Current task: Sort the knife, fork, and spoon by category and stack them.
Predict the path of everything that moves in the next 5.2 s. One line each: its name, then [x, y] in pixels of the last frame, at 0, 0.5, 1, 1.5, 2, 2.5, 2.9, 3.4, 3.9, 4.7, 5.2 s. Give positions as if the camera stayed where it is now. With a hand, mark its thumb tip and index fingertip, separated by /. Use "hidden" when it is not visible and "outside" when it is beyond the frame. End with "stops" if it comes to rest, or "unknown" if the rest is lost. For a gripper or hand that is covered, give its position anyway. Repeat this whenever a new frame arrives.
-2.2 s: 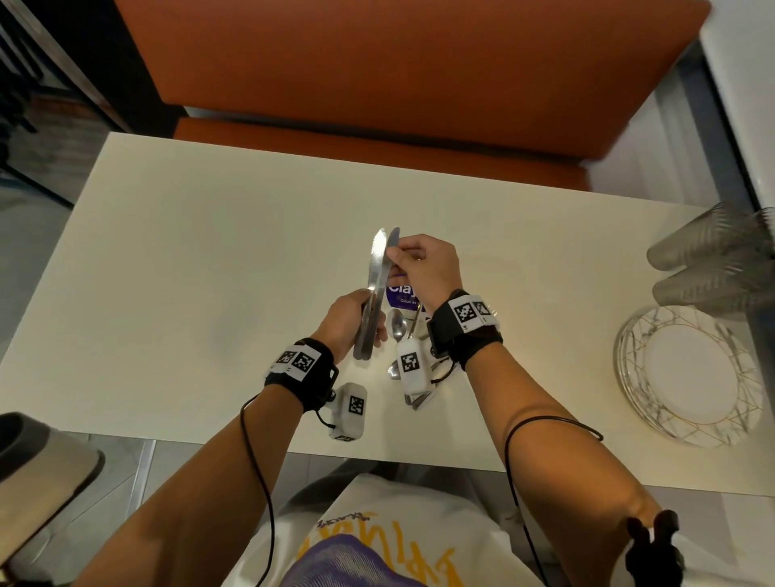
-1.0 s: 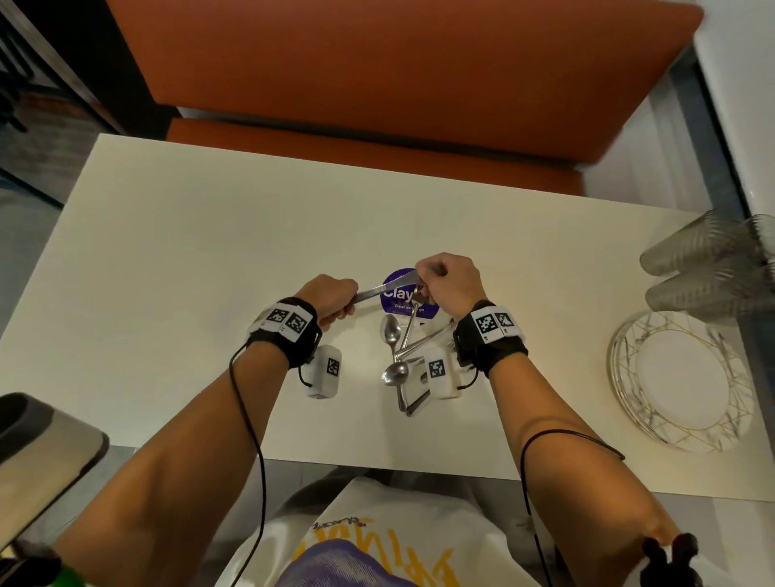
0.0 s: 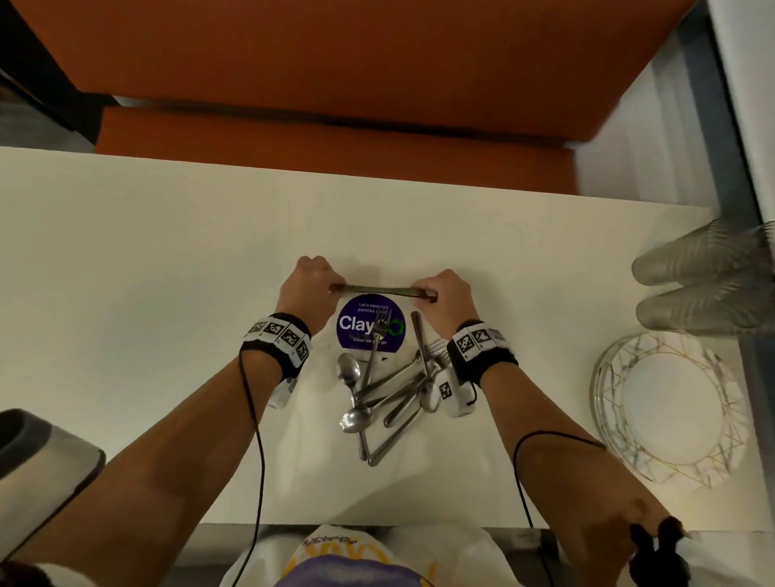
stack of table knives: [383, 290] [379, 299] [378, 304] [374, 305] stops
metal spoon: [424, 361] [424, 361] [424, 361] [424, 361] [419, 388] [424, 388] [437, 377] [364, 397] [236, 437] [206, 462] [234, 445]
metal spoon: [381, 404] [381, 404] [381, 404] [381, 404] [381, 404] [381, 404] [381, 404] [381, 404] [381, 404] [342, 412] [334, 357]
metal fork: [374, 349] [374, 349] [374, 349] [374, 349] [374, 347] [377, 359] [385, 371] stops
left hand: [339, 289]/[343, 288] [334, 297]/[339, 294] [334, 303]/[337, 299] [330, 310]/[329, 285] [378, 358]/[367, 349] [367, 373]/[365, 365] [367, 368]/[368, 360] [361, 361]/[364, 354] [269, 351]/[274, 336] [252, 375]/[255, 370] [273, 379]/[279, 369]
right hand: [416, 299]/[411, 290] [419, 308]/[416, 303] [421, 313]/[417, 309] [431, 315]/[429, 313] [411, 359]/[421, 363] [429, 369]/[434, 375] [436, 357]/[441, 360] [398, 322]/[397, 318] [301, 397]/[286, 388] [337, 426]/[334, 421] [329, 369]/[326, 364]

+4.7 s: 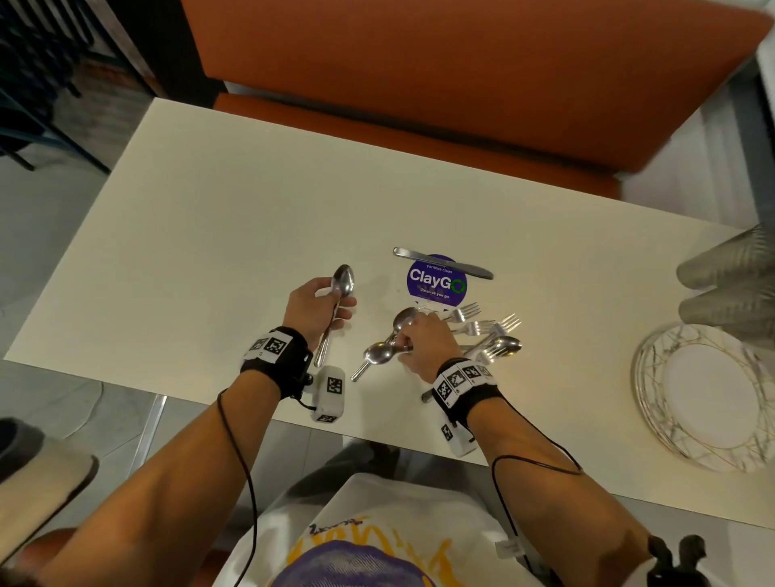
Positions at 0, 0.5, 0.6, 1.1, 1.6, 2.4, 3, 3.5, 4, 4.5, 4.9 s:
metal spoon: [333, 312] [357, 298] [368, 294] [393, 308] [362, 303] [375, 301] [389, 316] [428, 312] [439, 311] stops
metal spoon: [402, 349] [411, 290] [405, 295] [393, 308] hidden hidden hidden hidden hidden hidden hidden
metal spoon: [380, 349] [380, 349] [380, 349] [380, 349] [380, 349] [381, 308] [386, 316] hidden hidden hidden hidden
metal spoon: hidden hidden hidden hidden hidden hidden hidden [475, 348] [475, 348] [498, 341] [525, 338]
left hand: [344, 288]/[344, 288] [362, 293]/[365, 289] [372, 293]/[374, 286] [395, 300]/[403, 291] [359, 304]/[375, 307] [372, 307]/[388, 312] [389, 309]/[405, 319] [424, 317]/[432, 325] [436, 313]/[446, 322] stops
right hand: [401, 353]/[399, 349] [411, 291]/[408, 289] [405, 286]/[402, 285] [397, 291]/[400, 298] [413, 309]/[421, 306] [413, 273]/[412, 277] [422, 277]/[420, 275] [524, 333]/[523, 316] [526, 336]/[520, 334] [546, 331]/[539, 329] [575, 319]/[567, 319]

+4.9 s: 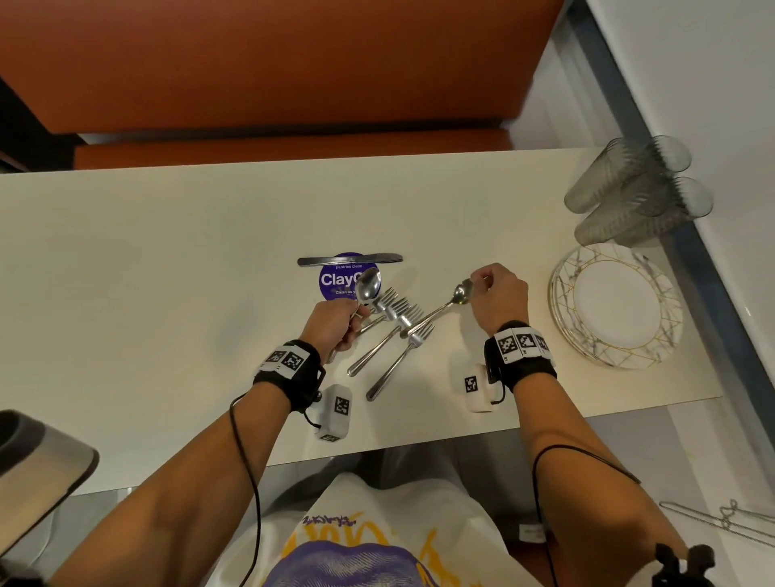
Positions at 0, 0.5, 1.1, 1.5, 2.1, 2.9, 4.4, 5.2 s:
metal spoon: [357, 307] [381, 302] [376, 294] [367, 269] [362, 272] [360, 274] stops
metal spoon: [438, 310] [384, 300] hidden hidden hidden hidden hidden hidden
metal fork: [373, 312] [373, 312] [373, 312] [373, 312] [373, 312] [373, 312] [342, 292] [337, 290]
metal fork: [381, 318] [381, 318] [381, 318] [381, 318] [381, 318] [381, 318] [381, 318] [357, 311]
left hand: [356, 312]/[367, 316] [383, 291]/[398, 304] [373, 291]/[387, 305] [338, 288]/[340, 280] [325, 280]/[328, 275] [325, 280]/[328, 276] [340, 303]/[343, 306] [329, 304]/[346, 301]
right hand: [480, 277]/[474, 278] [420, 246]/[415, 247] [405, 255]/[400, 258] [412, 246]/[405, 250] [401, 263]/[397, 267] [402, 266]/[398, 276] [405, 281]/[403, 280] [388, 265]/[388, 265]

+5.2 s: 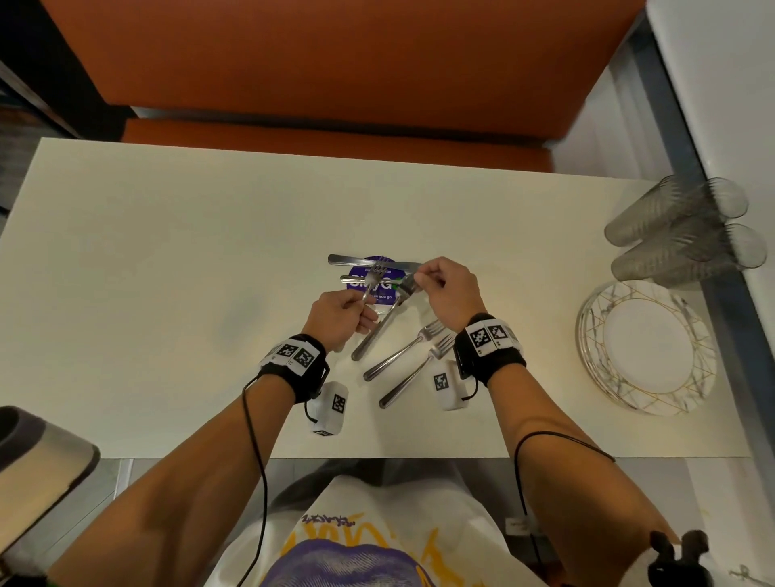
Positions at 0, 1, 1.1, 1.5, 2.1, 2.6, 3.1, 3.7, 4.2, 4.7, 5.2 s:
metal fork: [367, 294] [384, 307] [385, 308] [387, 310] [390, 317] [394, 306] [396, 307] [392, 319] [395, 312] [396, 309] [396, 319]
metal fork: [404, 350] [404, 350] [404, 350] [406, 349] [396, 318] hidden hidden hidden hidden hidden hidden
metal fork: [415, 373] [415, 373] [415, 373] [415, 373] [415, 373] [415, 373] [417, 370] [396, 323] hidden hidden hidden
left hand: [356, 306]/[372, 305] [381, 309]/[394, 319] [380, 312]/[394, 322] [381, 314]/[395, 323] [388, 312]/[403, 320] [387, 312]/[401, 321] [391, 314]/[401, 325] [387, 316]/[402, 330] [384, 317]/[398, 330] [390, 314]/[400, 325] [392, 323]/[402, 338]
right hand: [420, 275]/[419, 276] [438, 287]/[435, 290] [443, 305]/[445, 303] [442, 325]/[444, 327] [429, 276]/[430, 276] [436, 282]/[437, 279] [451, 341]/[456, 336] [431, 288]/[431, 286] [423, 292]/[419, 289] [420, 299]/[416, 281] [419, 320]/[410, 301]

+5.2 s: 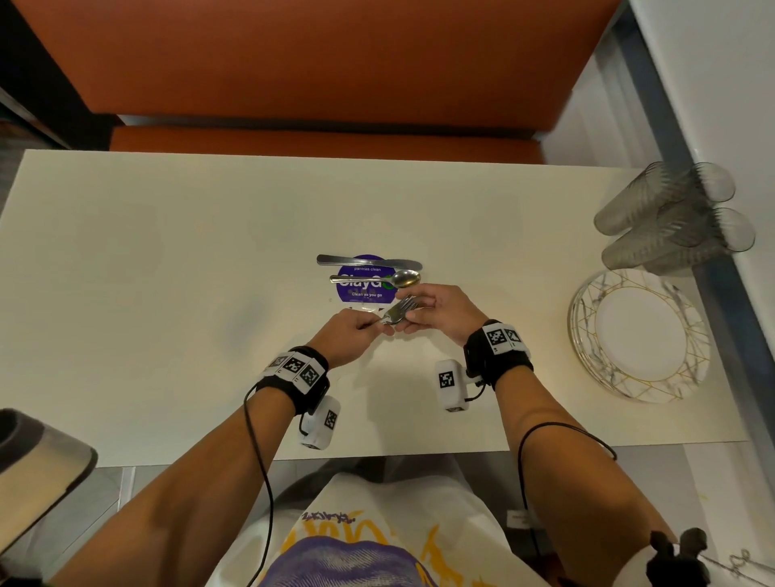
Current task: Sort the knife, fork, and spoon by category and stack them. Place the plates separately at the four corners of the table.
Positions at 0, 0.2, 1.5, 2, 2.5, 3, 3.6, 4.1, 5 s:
metal fork: [387, 317] [386, 320] [374, 298] stops
white gold-patterned plate: [641, 334] [641, 334] [641, 334] [641, 334] [641, 334] [641, 334] [627, 334] [556, 310] [486, 170]
stack of white gold-patterned plates: [637, 338] [637, 338] [637, 338] [637, 338] [637, 338] [637, 338] [629, 337] [560, 315] [351, 227]
left hand: [381, 322]/[392, 335] [380, 323]/[389, 335] [341, 305]/[345, 296] [345, 297]/[344, 287] [437, 289]/[446, 290] [578, 297]/[571, 290] [595, 315]/[580, 308] [508, 274]/[509, 284] [290, 212]/[268, 235]
right hand: [408, 317]/[399, 299] [407, 321]/[401, 307] [413, 299]/[415, 294] [419, 293]/[418, 291] [517, 313]/[503, 305] [669, 333]/[664, 324] [672, 335]/[687, 324] [610, 303]/[619, 304] [556, 191]/[548, 191]

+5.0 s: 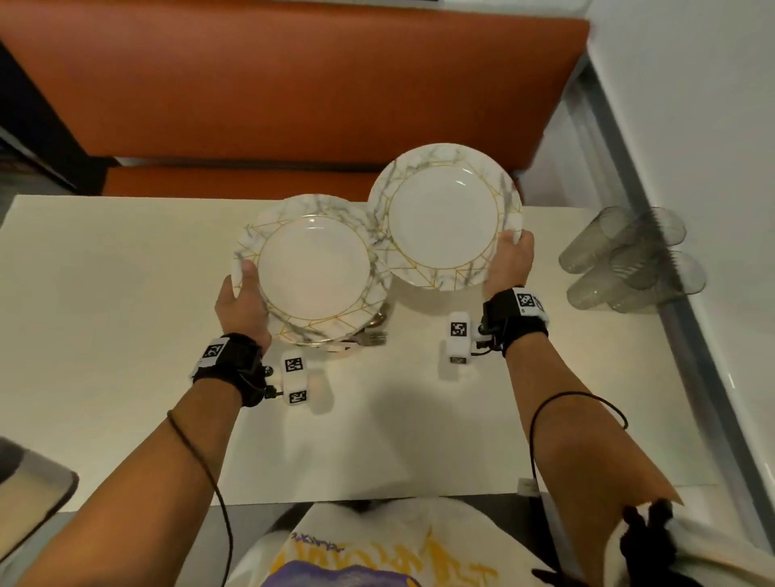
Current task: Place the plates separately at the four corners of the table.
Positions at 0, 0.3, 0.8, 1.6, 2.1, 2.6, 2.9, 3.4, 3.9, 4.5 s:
white gold-patterned plate: [444, 217] [455, 250] [445, 262] [445, 251] stops
white gold-patterned plate: [312, 267] [290, 251] [301, 251] [336, 269] [367, 328] [438, 388] [457, 416] [462, 426] stops
stack of white gold-patterned plates: [312, 272] [292, 253] [304, 253] [338, 272] [326, 347] [285, 375] [275, 374] [292, 374] [300, 381] [270, 403]
left hand: [250, 260]/[234, 279] [236, 255]/[230, 264] [250, 248]/[229, 276] [282, 257]/[283, 266] [274, 310]/[283, 318] [211, 353]/[232, 366] [202, 360]/[210, 359] [219, 357]/[216, 360] [231, 365]/[211, 373] [180, 369]/[213, 377]
right hand: [508, 237]/[501, 238] [511, 256]/[509, 257] [485, 272]/[490, 271] [426, 238]/[432, 232] [425, 297]/[436, 284] [509, 385]/[514, 376] [523, 420]/[528, 413] [521, 432]/[526, 428] [520, 429]/[524, 414] [338, 372]/[353, 350]

